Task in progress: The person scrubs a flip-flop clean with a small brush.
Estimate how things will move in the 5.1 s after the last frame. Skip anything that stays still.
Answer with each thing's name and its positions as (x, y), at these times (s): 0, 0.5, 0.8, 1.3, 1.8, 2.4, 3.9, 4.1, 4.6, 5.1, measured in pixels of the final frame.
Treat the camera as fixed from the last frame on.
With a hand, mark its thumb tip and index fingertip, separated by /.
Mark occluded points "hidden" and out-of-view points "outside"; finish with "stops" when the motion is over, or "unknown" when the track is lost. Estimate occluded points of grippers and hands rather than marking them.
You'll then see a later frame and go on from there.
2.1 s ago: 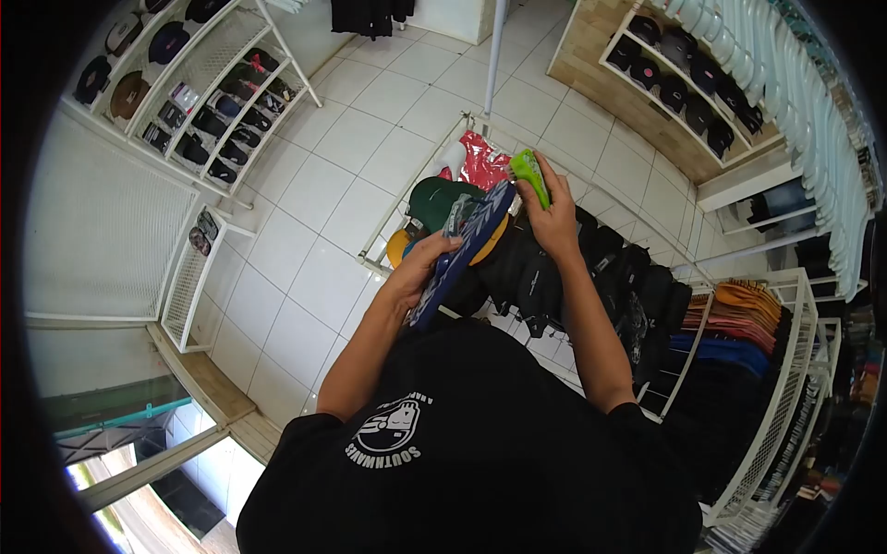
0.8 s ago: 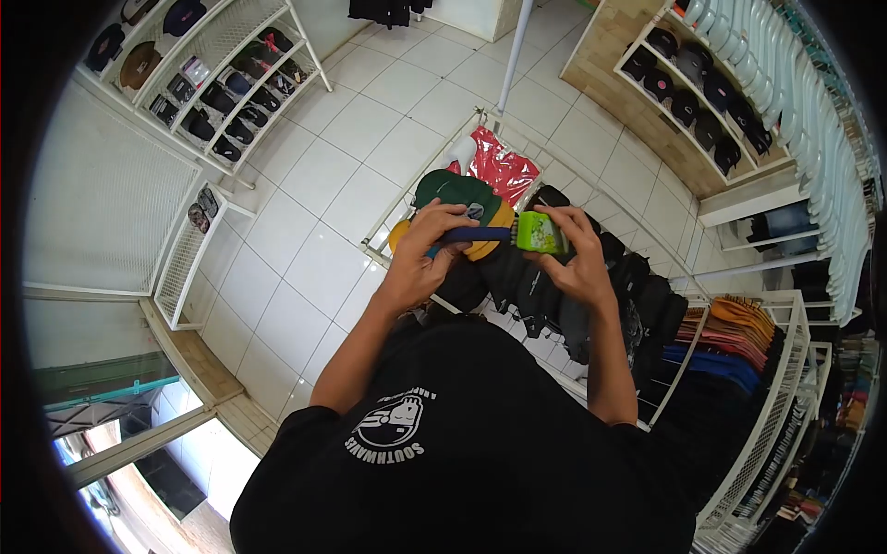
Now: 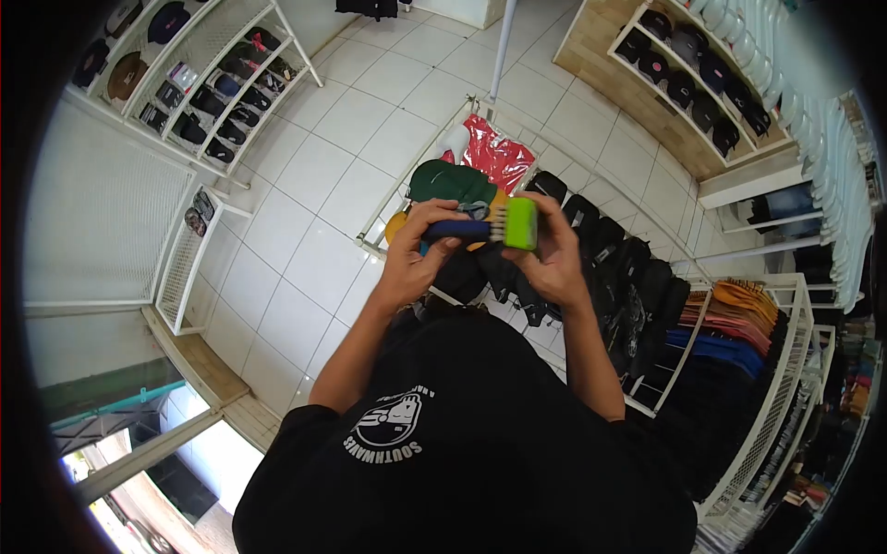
blue leaf-patterned flip-flop: (459, 230) (449, 222) (447, 220) (445, 220) (463, 240) (452, 233) (427, 212) (430, 224) (429, 218) (421, 203)
small green scrub brush: (517, 223) (500, 235) (501, 222) (532, 245) (527, 236) (500, 235) (481, 230) (511, 243) (485, 244) (535, 241)
left hand: (453, 239)/(453, 217) (435, 219)/(434, 196) (422, 207)/(425, 185) (420, 220)/(411, 194) (453, 256)/(462, 236) (443, 247)/(446, 231) (410, 212)/(414, 195) (392, 214)/(394, 202) (395, 210)/(403, 196) (331, 210)/(353, 193)
right hand: (497, 252)/(515, 198) (490, 256)/(507, 213) (488, 248)/(510, 203) (514, 267)/(523, 227) (516, 262)/(520, 216) (501, 259)/(499, 216) (468, 256)/(495, 207) (485, 261)/(508, 218) (472, 263)/(500, 212) (537, 226)/(522, 230)

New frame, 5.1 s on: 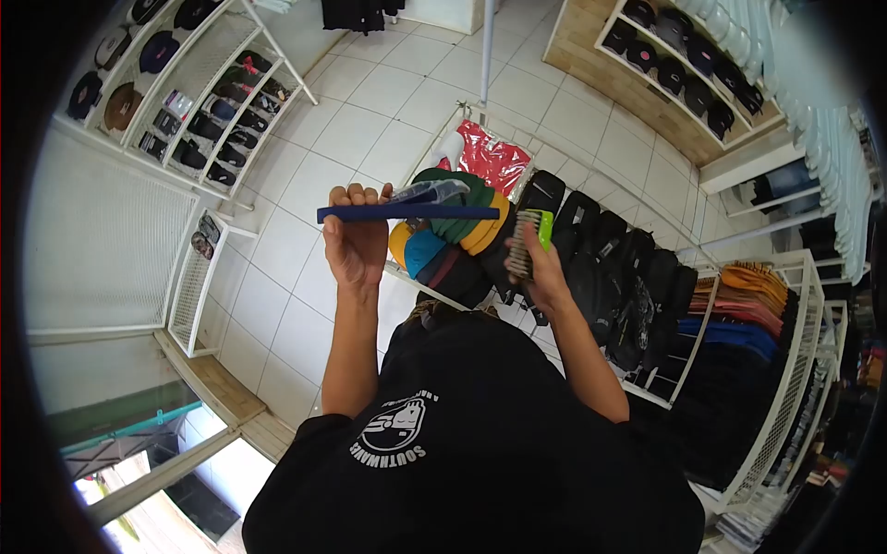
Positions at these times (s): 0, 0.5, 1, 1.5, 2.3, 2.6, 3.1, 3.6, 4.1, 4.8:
blue leaf-patterned flip-flop: (410, 211) (478, 228) (480, 224) (479, 222) (490, 226) (497, 224) (485, 244) (483, 249) (481, 251) (481, 239)
small green scrub brush: (531, 240) (571, 210) (532, 199) (551, 189) (556, 201) (563, 199) (540, 181) (542, 185) (502, 212) (539, 206)
left hand: (324, 223)/(346, 206) (426, 251)/(434, 220) (469, 262)/(462, 231) (468, 243)/(465, 229) (468, 248)/(474, 244) (492, 269)/(471, 215) (464, 276)/(489, 241) (466, 275)/(480, 254) (464, 276)/(478, 253) (456, 265)/(472, 242)
right hand: (531, 224)/(517, 229) (541, 206)/(546, 201) (527, 203)/(549, 170) (538, 195)/(563, 164) (549, 192)/(539, 192) (536, 196)/(535, 195) (523, 193)/(557, 159) (517, 203)/(542, 167) (503, 219)/(524, 177) (520, 224)/(544, 186)

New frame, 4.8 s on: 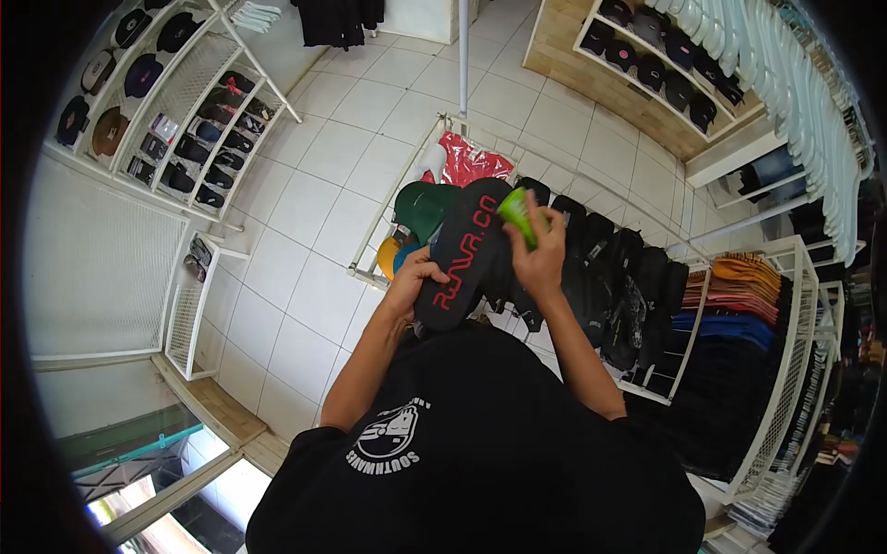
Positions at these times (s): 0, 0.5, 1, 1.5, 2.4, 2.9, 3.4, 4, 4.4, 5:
blue leaf-patterned flip-flop: (464, 252) (462, 250) (476, 256) (471, 252) (465, 231) (450, 209) (464, 224) (453, 263) (454, 269) (446, 269)
small green scrub brush: (520, 216) (515, 220) (503, 195) (517, 202) (487, 248) (495, 258) (523, 234) (509, 209) (481, 213) (467, 220)
left hand: (441, 279)/(456, 255) (440, 278)/(456, 253) (455, 280)/(470, 256) (451, 279)/(466, 255) (446, 262)/(458, 238) (447, 237)/(450, 217) (448, 232)/(417, 207) (469, 265)/(452, 242) (470, 285)/(453, 232) (463, 280)/(449, 229)
right hand: (503, 234)/(524, 195) (507, 231)/(523, 190) (483, 222)/(494, 179) (503, 219)/(521, 180) (480, 264)/(492, 221) (484, 274)/(505, 230) (500, 259)/(508, 222) (489, 232)/(512, 190) (475, 233)/(487, 188) (466, 232)/(480, 187)

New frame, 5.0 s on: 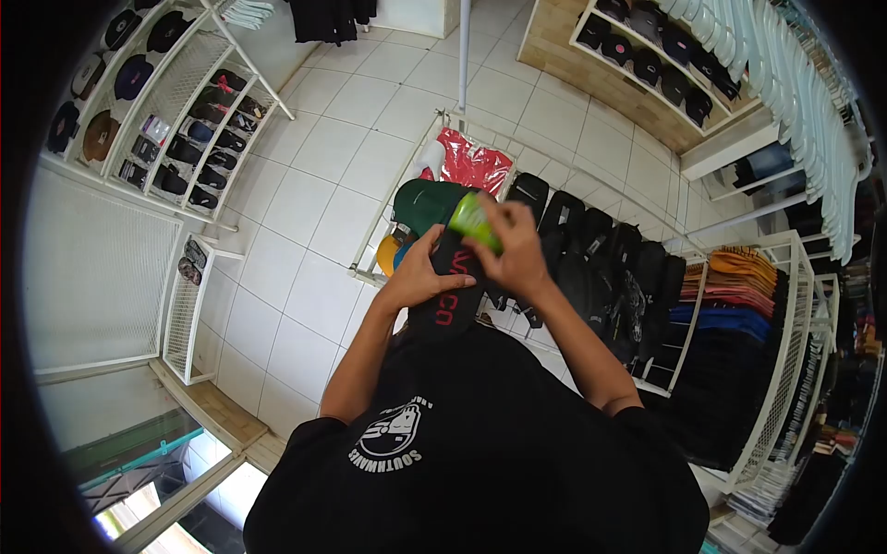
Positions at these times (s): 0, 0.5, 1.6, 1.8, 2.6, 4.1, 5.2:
blue leaf-patterned flip-flop: (453, 270) (450, 247) (452, 239) (453, 242) (458, 248) (427, 224) (413, 242)
small green scrub brush: (475, 222) (542, 174) (511, 188) (506, 186) (503, 183) (425, 251) (459, 177)
left hand: (471, 281)/(455, 229) (455, 267)/(434, 215) (463, 213)/(459, 214) (460, 218)/(458, 215) (464, 220)/(465, 212) (416, 196)/(413, 199) (406, 239)/(403, 237)
right hand: (474, 234)/(489, 188) (523, 174)/(552, 155) (482, 191)/(524, 175) (479, 192)/(519, 176) (488, 193)/(526, 157) (421, 266)/(427, 223) (462, 185)/(462, 166)

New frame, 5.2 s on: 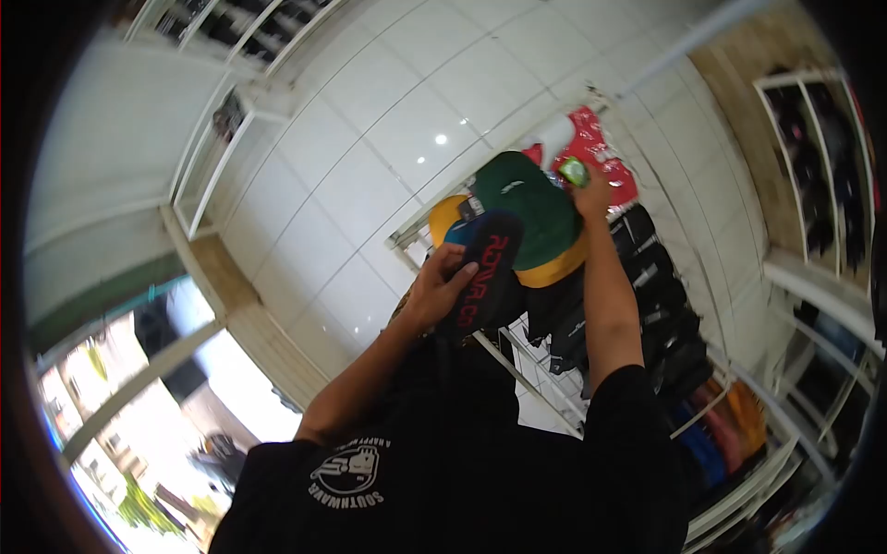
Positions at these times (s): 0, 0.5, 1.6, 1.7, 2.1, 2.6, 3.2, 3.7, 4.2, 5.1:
blue leaf-patterned flip-flop: (481, 273) (401, 271) (161, 205) (154, 195) (153, 173) (189, 163) (213, 142) stops
left hand: (473, 265)/(471, 255) (389, 290)/(390, 269) (169, 223)/(173, 215) (160, 211)/(164, 205) (160, 189)/(165, 185) (194, 177)/(201, 179) (214, 156)/(220, 154) (216, 167)/(223, 165) (190, 203)/(199, 200) (228, 301)/(244, 297)
right hand: (570, 183)/(582, 161) (453, 231)/(441, 236) (178, 229)/(189, 212) (170, 217)/(182, 201) (163, 190)/(171, 178) (193, 180)/(202, 172) (221, 158)/(229, 151) (222, 173)/(233, 167) (197, 204)/(207, 200) (247, 339)/(263, 334)

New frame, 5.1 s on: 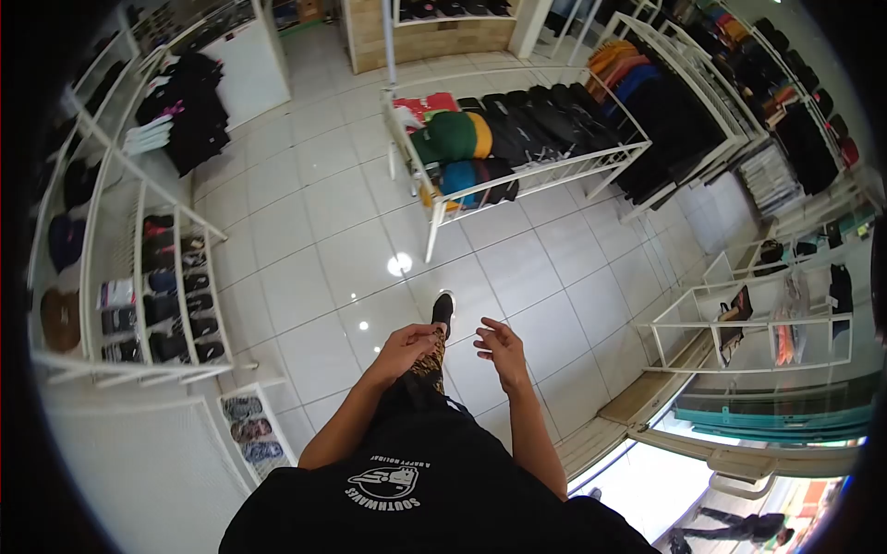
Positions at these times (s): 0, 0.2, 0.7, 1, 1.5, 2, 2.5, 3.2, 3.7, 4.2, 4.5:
small green scrub brush: hidden (437, 115) (437, 115) (437, 115) (437, 115) (437, 115) (437, 115) (435, 116) (452, 101) (530, 87) (557, 62)
black and grey patterned flip-flop: (571, 122) (571, 122) (571, 122) (571, 122) (576, 124) (550, 105) (505, 125) (453, 127) (447, 111) (508, 95) (547, 92)
left hand: (434, 338)/(437, 328) (478, 262)/(477, 261) (563, 130)/(564, 130) (576, 145)/(574, 145) (600, 116)/(596, 120) (563, 102)/(553, 109) (516, 120)/(504, 126) (455, 126)/(448, 135) (471, 107)/(436, 121) (509, 95)/(492, 101) (549, 88)/(534, 90)
right hand: (483, 331)/(482, 320) (527, 263)/(524, 258) (584, 165)/(580, 165) (585, 146)/(580, 148) (591, 132)/(595, 142) (584, 121)/(574, 121) (533, 126)/(527, 127) (450, 114)/(441, 110) (458, 106)/(457, 100) (529, 91)/(524, 82) (556, 74)/(552, 52)

